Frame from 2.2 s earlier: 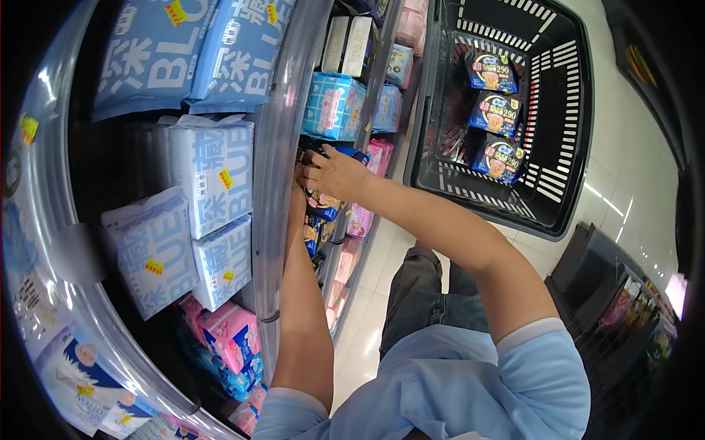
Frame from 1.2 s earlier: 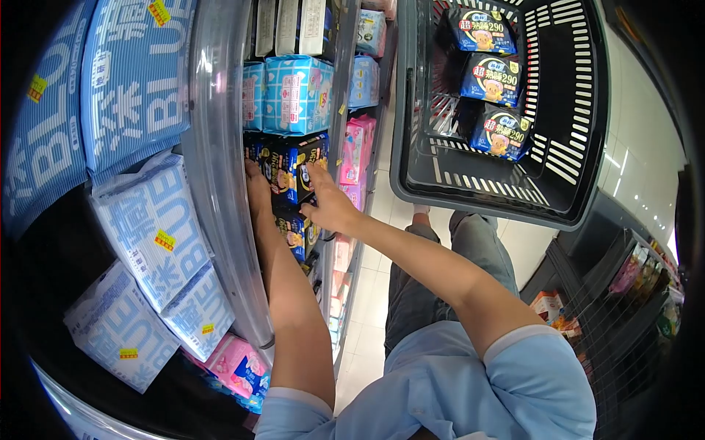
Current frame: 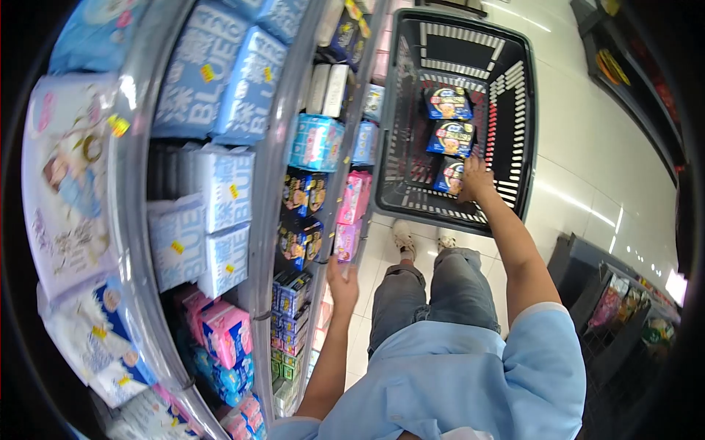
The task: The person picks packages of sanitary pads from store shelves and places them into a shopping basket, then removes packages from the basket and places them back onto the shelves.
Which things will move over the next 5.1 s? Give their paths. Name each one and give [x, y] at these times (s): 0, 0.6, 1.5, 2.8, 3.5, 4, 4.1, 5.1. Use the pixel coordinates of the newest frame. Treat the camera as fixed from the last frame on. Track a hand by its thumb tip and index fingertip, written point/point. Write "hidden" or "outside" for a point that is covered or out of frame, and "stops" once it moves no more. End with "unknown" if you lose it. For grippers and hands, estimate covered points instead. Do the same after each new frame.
black and blue sanitary pad pack: [453, 176] [416, 236] [353, 309] [333, 267] [304, 247] [299, 244] stops
left hand: [352, 266]/[335, 256] [356, 282]/[377, 269] [318, 309]/[349, 294] [316, 277]/[330, 273] [301, 263]/[304, 256] [294, 257]/[297, 250] [293, 256]/[295, 250] [303, 267]/[292, 269]
right hand: [464, 201]/[470, 157] [459, 262]/[451, 213] [393, 327]/[365, 271] [348, 270]/[338, 241] [322, 259]/[312, 229] [315, 253]/[307, 224] [315, 253]/[307, 223] [353, 225]/[343, 201]

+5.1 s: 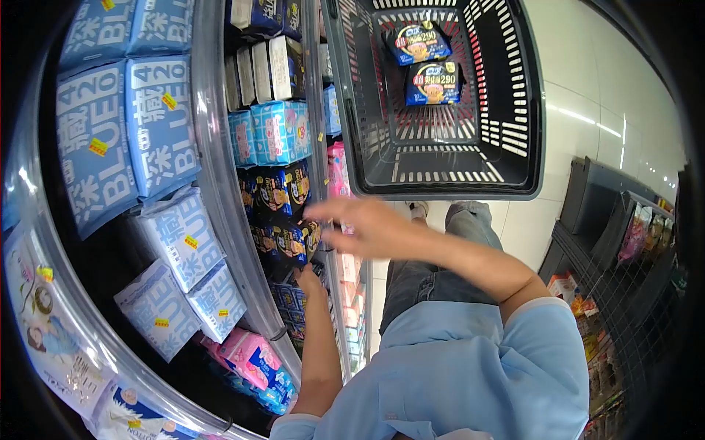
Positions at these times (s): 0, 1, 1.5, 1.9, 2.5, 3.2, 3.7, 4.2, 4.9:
black and blue sanitary pad pack: [433, 84] [432, 105] [337, 278] [318, 196] [296, 195] [283, 193] [289, 187] stops
left hand: [309, 263]/[299, 266] [346, 279]/[326, 280] [345, 280]/[328, 278] [315, 265]/[296, 259] [303, 227]/[270, 211] [301, 214]/[260, 203] [297, 199]/[262, 199] [258, 205]/[242, 205] [224, 190]/[222, 197]
right hand: [333, 235]/[313, 210] [453, 106]/[464, 71] [386, 285]/[335, 235] [309, 223]/[296, 210] [294, 214]/[283, 210] [325, 212]/[309, 186] [325, 228]/[314, 192] [321, 224]/[309, 187] [318, 216]/[310, 182]

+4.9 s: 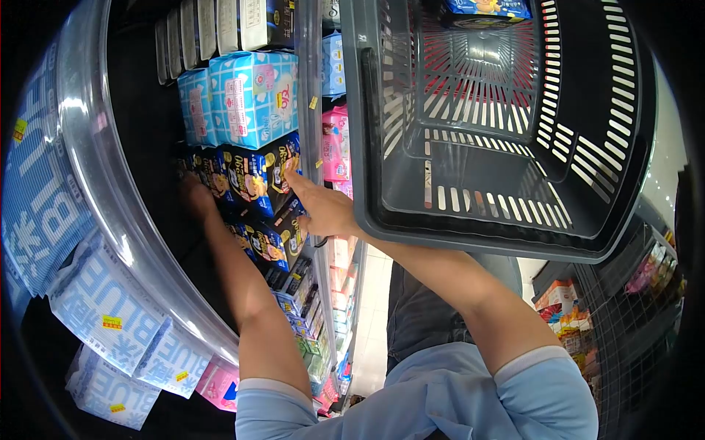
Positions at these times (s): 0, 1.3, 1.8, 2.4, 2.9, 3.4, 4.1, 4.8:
black and blue sanitary pad pack: [485, 9] [485, 9] [485, 9] [485, 9] outside [494, 43] [365, 382] [278, 320]
left hand: [186, 172]/[187, 179] [219, 239]/[229, 223] [242, 245]/[255, 224] [241, 260]/[256, 230] [330, 297]/[317, 292] [368, 309]/[346, 300] [379, 367]/[305, 358] [317, 338]/[254, 330]
right hand: [304, 219]/[295, 170] [335, 260]/[317, 232] [335, 279]/[308, 255] [366, 367]/[326, 337] outside [519, 56]/[520, 13] [413, 408]/[331, 408] [307, 340]/[251, 346]

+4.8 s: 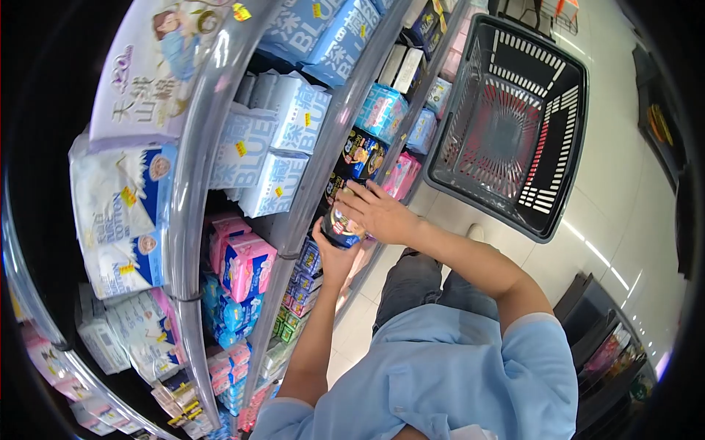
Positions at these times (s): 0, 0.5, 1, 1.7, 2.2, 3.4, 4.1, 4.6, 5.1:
black and blue sanitary pad pack: [361, 155] [361, 155] [372, 156] [369, 153] [379, 150] stops
black and blue sanitary pad pack: [345, 218] [339, 182] [339, 176] [335, 179] [319, 190] [311, 202] stops
left hand: [363, 239]/[323, 219] [337, 189]/[323, 193] [340, 185]/[314, 182] [338, 192]/[308, 176] [297, 208]/[293, 200] [294, 189]/[304, 183] [286, 186]/[295, 180] [287, 189]/[296, 182] [288, 193]/[296, 187]
right hand: [368, 223]/[341, 203] [399, 208]/[405, 181] [380, 167]/[391, 150] [370, 150]/[377, 144] [341, 143]/[341, 128] [323, 135]/[323, 129] [307, 146]/[302, 129] [319, 146]/[321, 139] [334, 143]/[336, 139]

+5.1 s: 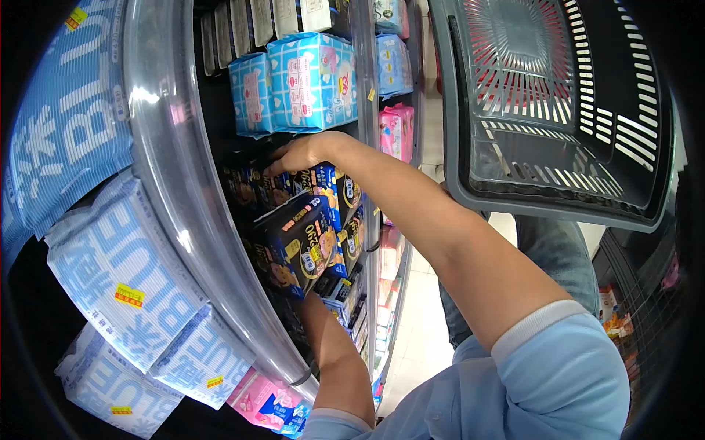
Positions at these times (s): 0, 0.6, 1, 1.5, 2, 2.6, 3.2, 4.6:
black and blue sanitary pad pack: [295, 247] [299, 257] [298, 257] [311, 248] [317, 233] [307, 284] [326, 281] [303, 243]
left hand: [261, 261]/[266, 242] [259, 262]/[264, 244] [260, 262]/[265, 245] [267, 271]/[270, 255] [305, 267]/[301, 258] [326, 313]/[302, 301] [348, 288]/[313, 309] [299, 270]/[299, 255]
right hand: [266, 176]/[273, 157] [250, 178]/[252, 153] [244, 189]/[251, 176] [284, 162]/[286, 150] [340, 186]/[345, 164] [458, 228]/[452, 200] [559, 211]/[556, 187] [570, 239]/[569, 227]

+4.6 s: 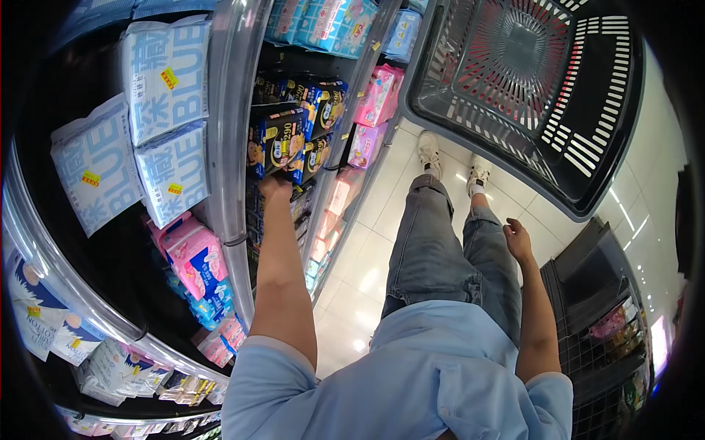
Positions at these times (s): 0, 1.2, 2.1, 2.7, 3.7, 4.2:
black and blue sanitary pad pack: [277, 142] [267, 113] [261, 126] [268, 129] [299, 124] [299, 124]
turquoise checkered sanitary pad pack: [337, 24] [337, 24] [337, 24] [337, 24] [334, 24] [326, 33]
left hand: [264, 166]/[269, 153] [260, 159]/[267, 151] [241, 146]/[249, 138] [254, 157]/[261, 147] outside [339, 15]/[297, 4]
right hand: [506, 227]/[509, 219] [468, 278]/[473, 272] [462, 265]/[466, 260] [470, 262]/[475, 256] [513, 251]/[515, 247] [510, 236]/[512, 231]

